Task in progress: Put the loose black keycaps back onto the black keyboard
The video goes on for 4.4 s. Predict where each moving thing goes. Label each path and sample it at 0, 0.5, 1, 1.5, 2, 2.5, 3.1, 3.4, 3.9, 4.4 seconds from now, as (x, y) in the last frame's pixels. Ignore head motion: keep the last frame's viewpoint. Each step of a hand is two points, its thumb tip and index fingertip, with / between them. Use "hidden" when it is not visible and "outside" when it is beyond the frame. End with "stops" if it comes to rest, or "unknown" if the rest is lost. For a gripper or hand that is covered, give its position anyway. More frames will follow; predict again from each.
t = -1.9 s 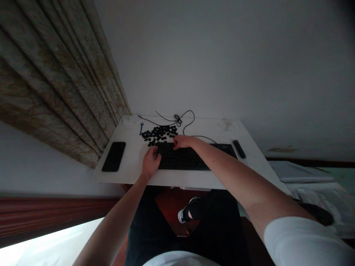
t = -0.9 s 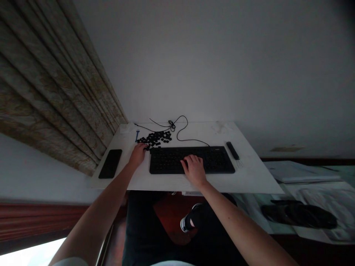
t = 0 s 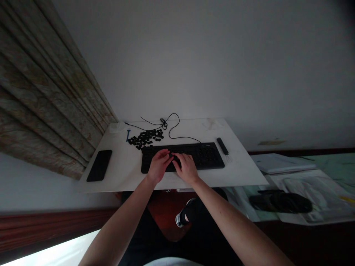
black keycap: (170, 155) (174, 158) (177, 156) (152, 149) (151, 152) (151, 152) (151, 151) (151, 152) (152, 153) hidden
left hand: (169, 156)/(167, 151) (172, 161)/(171, 157) (142, 158)/(143, 154) stops
right hand: (174, 162)/(173, 156) (176, 161)/(174, 159) (179, 159)/(176, 155) (154, 152)/(151, 152) (151, 152)/(150, 154) (151, 153)/(152, 153) (151, 153)/(152, 152) (151, 153)/(153, 152) (152, 154)/(154, 153) (167, 150)/(170, 153)

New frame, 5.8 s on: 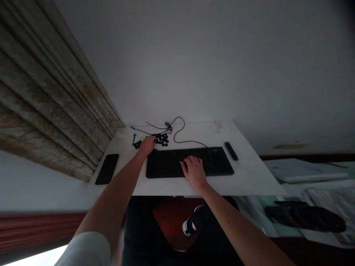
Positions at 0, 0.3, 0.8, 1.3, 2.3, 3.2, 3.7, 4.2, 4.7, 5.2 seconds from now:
black keycap: (155, 138) (161, 139) (182, 161) (184, 163) (185, 165) (190, 173) (189, 174) (194, 176) (198, 177) (214, 154)
left hand: (153, 143)/(158, 140) (160, 140)/(161, 138) (179, 164)/(179, 158) (180, 167)/(183, 162) (181, 170)/(183, 161) (190, 176)/(191, 173) (190, 178)/(192, 174) (191, 182)/(196, 175) (189, 178)/(192, 173) (157, 167)/(157, 162)
right hand: (182, 163)/(183, 165) (182, 163)/(183, 164) (185, 165)/(183, 163) (184, 165)/(184, 166) (188, 162)/(187, 170) (193, 171)/(191, 180) (190, 174)/(186, 177) (193, 180)/(191, 177) (198, 178)/(197, 178) (213, 155)/(212, 156)

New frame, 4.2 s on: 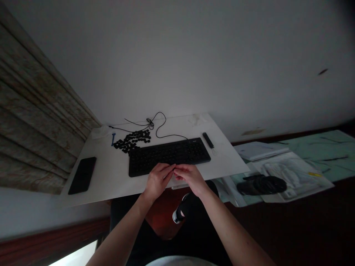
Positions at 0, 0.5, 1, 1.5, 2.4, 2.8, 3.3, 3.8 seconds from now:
black keycap: (175, 167) (179, 168) (192, 145) (183, 141) stops
left hand: (172, 173)/(177, 166) (171, 170)/(174, 165) (139, 164)/(139, 159) stops
right hand: (174, 171)/(172, 169) (178, 169)/(178, 169) (192, 146)/(191, 146) (182, 143)/(183, 143) stops

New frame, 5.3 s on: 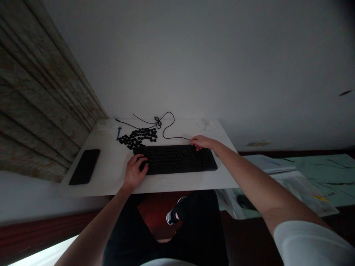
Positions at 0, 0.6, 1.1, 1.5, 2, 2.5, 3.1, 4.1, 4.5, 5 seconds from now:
black keycap: hidden hidden (150, 134) (160, 137) (181, 157) (186, 157) (207, 155) (216, 148) (215, 149) (208, 153)
left hand: (146, 164)/(147, 161) (146, 154)/(147, 148) (151, 142)/(152, 142) (159, 138)/(161, 137) (179, 159)/(180, 156) (172, 164)/(173, 160) (148, 165)/(149, 159) stops
right hand: (188, 142)/(192, 147) (185, 156)/(185, 153) (185, 156)/(185, 154) (186, 156)/(185, 154) (183, 163)/(181, 155) (186, 160)/(184, 156) (209, 153)/(208, 152) (216, 148)/(214, 149) (215, 149)/(214, 151) (207, 153)/(206, 154)

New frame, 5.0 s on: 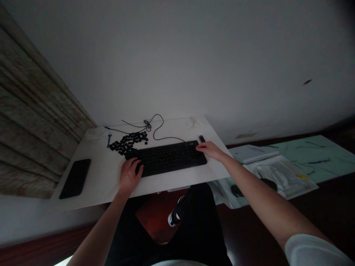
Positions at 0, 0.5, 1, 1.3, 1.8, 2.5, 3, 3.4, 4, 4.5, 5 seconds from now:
black keycap: (196, 149) (192, 149) (192, 149) (192, 149) (192, 150) (198, 151) (190, 151) (197, 149) (189, 151) stops
right hand: (196, 149)/(195, 150) (192, 150)/(192, 151) (193, 150)/(191, 151) (196, 151)/(190, 150) (194, 152)/(190, 150) (199, 155)/(197, 153) (192, 153)/(190, 151) (198, 151)/(197, 150) (190, 153)/(188, 151) (189, 153)/(188, 152) (190, 153)/(187, 154)

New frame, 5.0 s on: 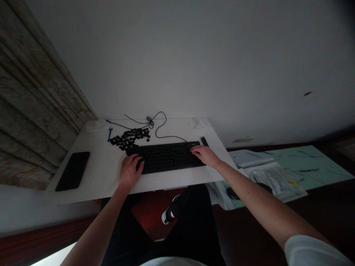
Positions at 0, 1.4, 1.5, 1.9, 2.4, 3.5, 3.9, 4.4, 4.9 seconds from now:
left hand: (142, 163)/(143, 158) (143, 163)/(143, 158) (143, 163)/(143, 158) (143, 163)/(142, 158) (143, 163)/(142, 158) (143, 164)/(143, 159) (136, 157)/(137, 153) (147, 141)/(150, 138) (146, 137)/(148, 131)
right hand: (193, 153)/(189, 154) (190, 152)/(190, 153) (190, 153)/(190, 153) (192, 152)/(190, 152) (190, 152)/(191, 152) (190, 152)/(193, 152) (173, 161)/(169, 160) unknown

